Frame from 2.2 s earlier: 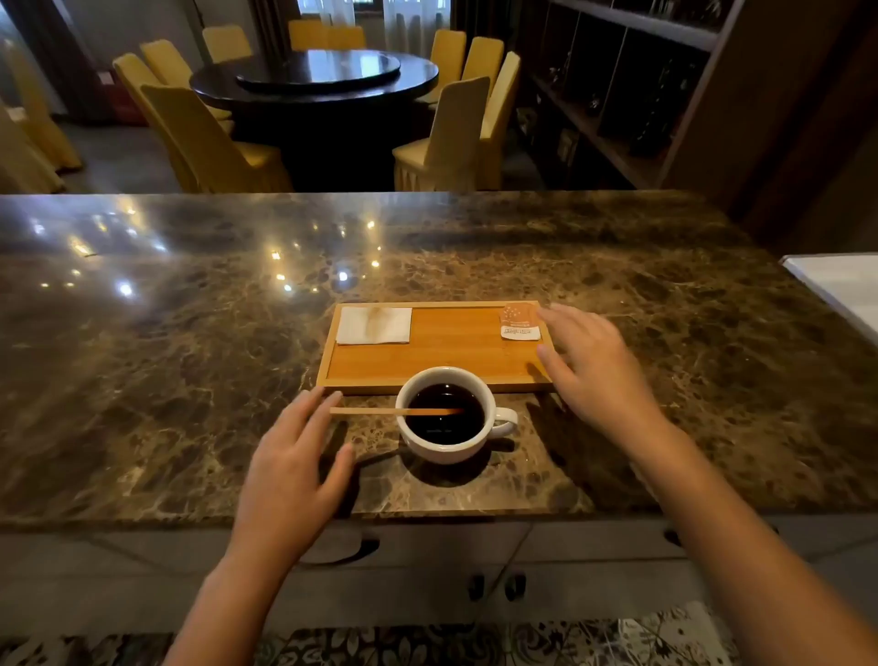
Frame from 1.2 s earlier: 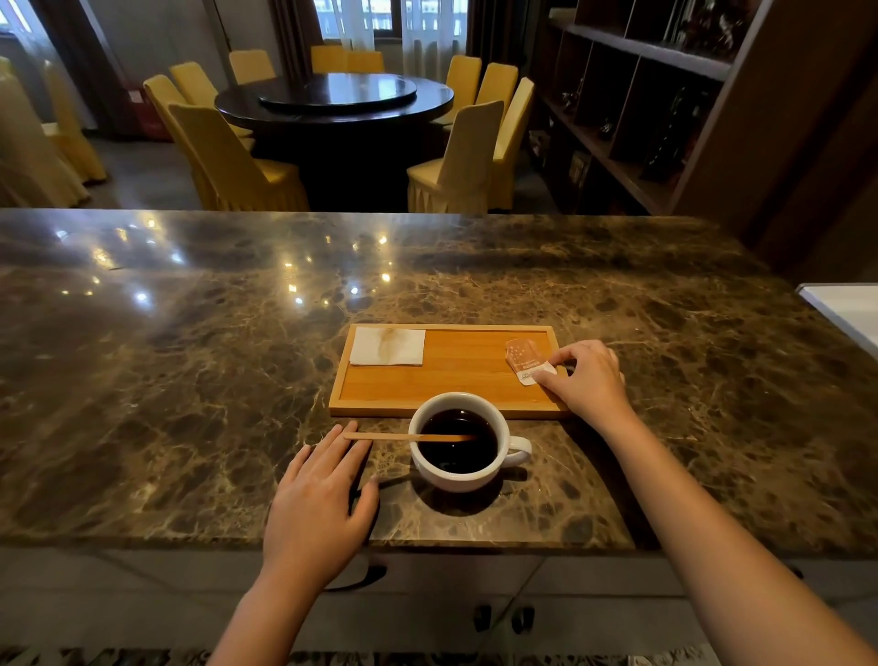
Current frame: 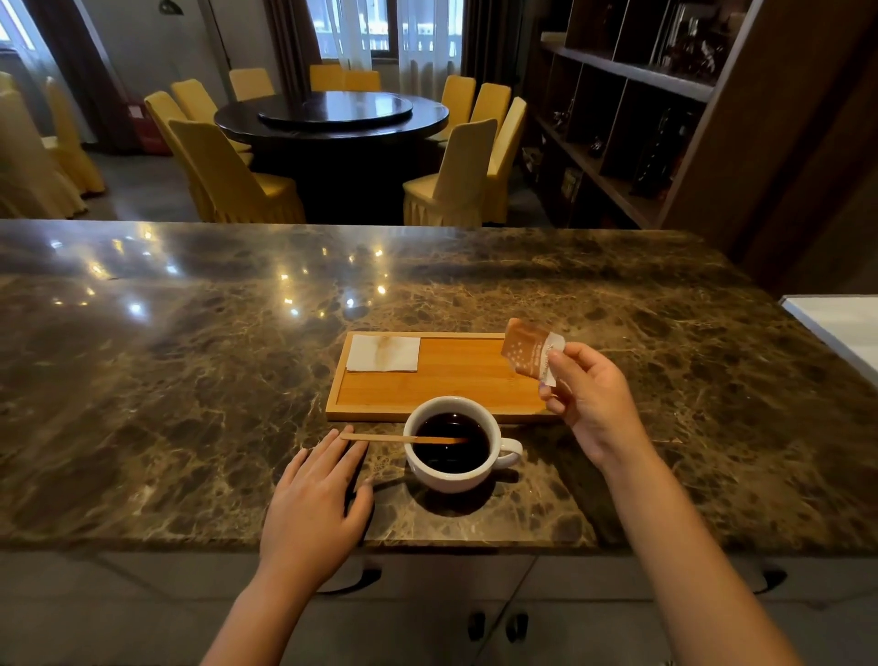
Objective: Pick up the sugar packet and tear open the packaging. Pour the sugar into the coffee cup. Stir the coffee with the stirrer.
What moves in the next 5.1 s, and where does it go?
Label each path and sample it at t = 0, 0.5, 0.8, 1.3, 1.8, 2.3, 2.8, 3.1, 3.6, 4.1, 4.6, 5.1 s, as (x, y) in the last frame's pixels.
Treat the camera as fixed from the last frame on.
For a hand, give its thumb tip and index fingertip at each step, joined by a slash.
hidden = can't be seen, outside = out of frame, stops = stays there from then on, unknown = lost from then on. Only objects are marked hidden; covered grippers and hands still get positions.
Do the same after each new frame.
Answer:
orange and white sugar packet: (531, 350) (464, 377) (477, 366) (525, 353) (528, 347) (519, 355) stops
wooden stirrer: (403, 438) (403, 438) (403, 438) (403, 438) (403, 438) (403, 438) (403, 438) (403, 438) (445, 377) (492, 411) (499, 431) (483, 412)
right hand: (546, 351)/(541, 351) (487, 366)/(486, 363) (497, 357)/(494, 330) (550, 348)/(539, 350) (540, 352)/(545, 357) (520, 370)/(516, 351) (499, 361)/(496, 346) (380, 429)/(373, 400) (431, 379)/(427, 379) (502, 392)/(494, 394) (522, 408)/(503, 418) (514, 404)/(492, 406)

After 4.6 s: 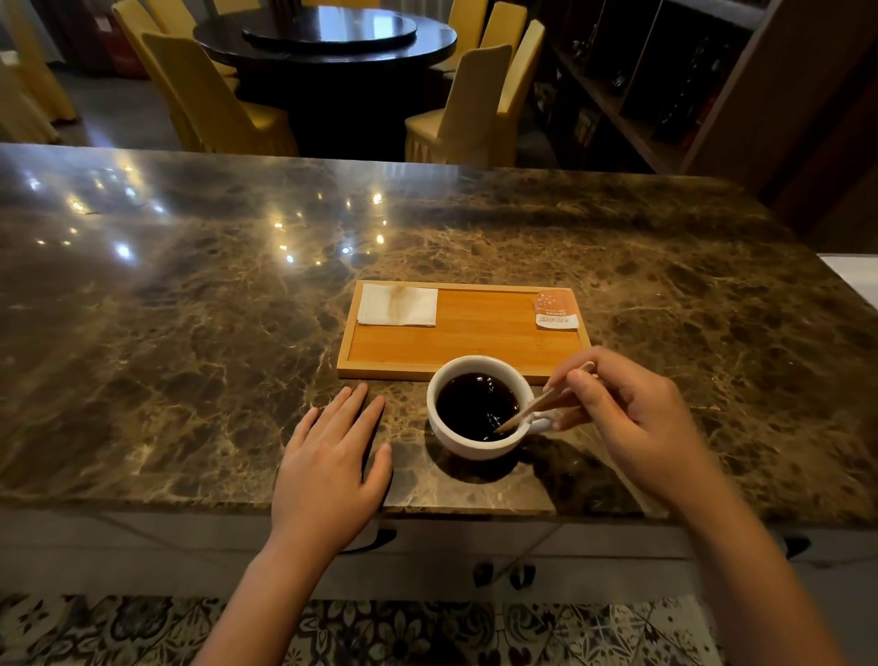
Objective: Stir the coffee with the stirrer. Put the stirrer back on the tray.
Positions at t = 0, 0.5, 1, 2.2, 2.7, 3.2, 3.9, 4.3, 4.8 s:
wooden stirrer: (545, 398) (527, 376) (511, 407) (546, 388) (513, 401) (545, 406) (589, 353) (551, 284) (398, 302)
right hand: (569, 373)/(544, 383) (560, 369)/(532, 369) (545, 389)/(511, 394) (576, 382)/(541, 379) (551, 385)/(516, 386) (567, 395)/(537, 399) (616, 332)/(609, 317) (572, 258)/(557, 246) (403, 293)/(390, 285)

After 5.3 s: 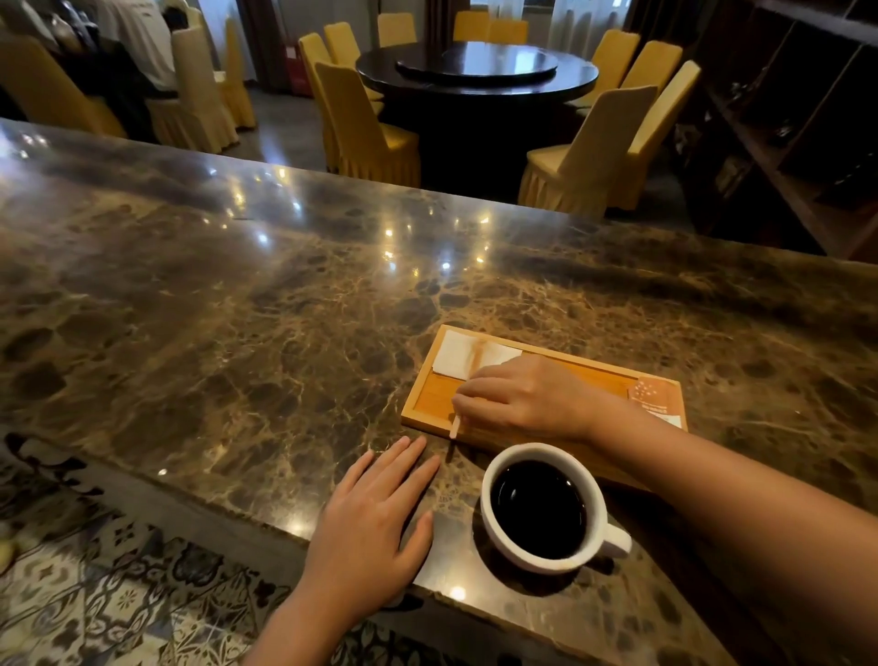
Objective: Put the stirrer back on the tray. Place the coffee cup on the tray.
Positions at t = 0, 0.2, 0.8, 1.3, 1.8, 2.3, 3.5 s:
white coffee cup: (542, 508) (542, 508) (542, 508) (538, 505) (570, 471) (594, 376) (578, 378)
right hand: (466, 407)/(458, 396) (465, 409)/(463, 392) (624, 522)/(599, 477) (607, 536)/(592, 548) (651, 486)/(630, 499) (662, 390)/(639, 398) (645, 386)/(643, 376)

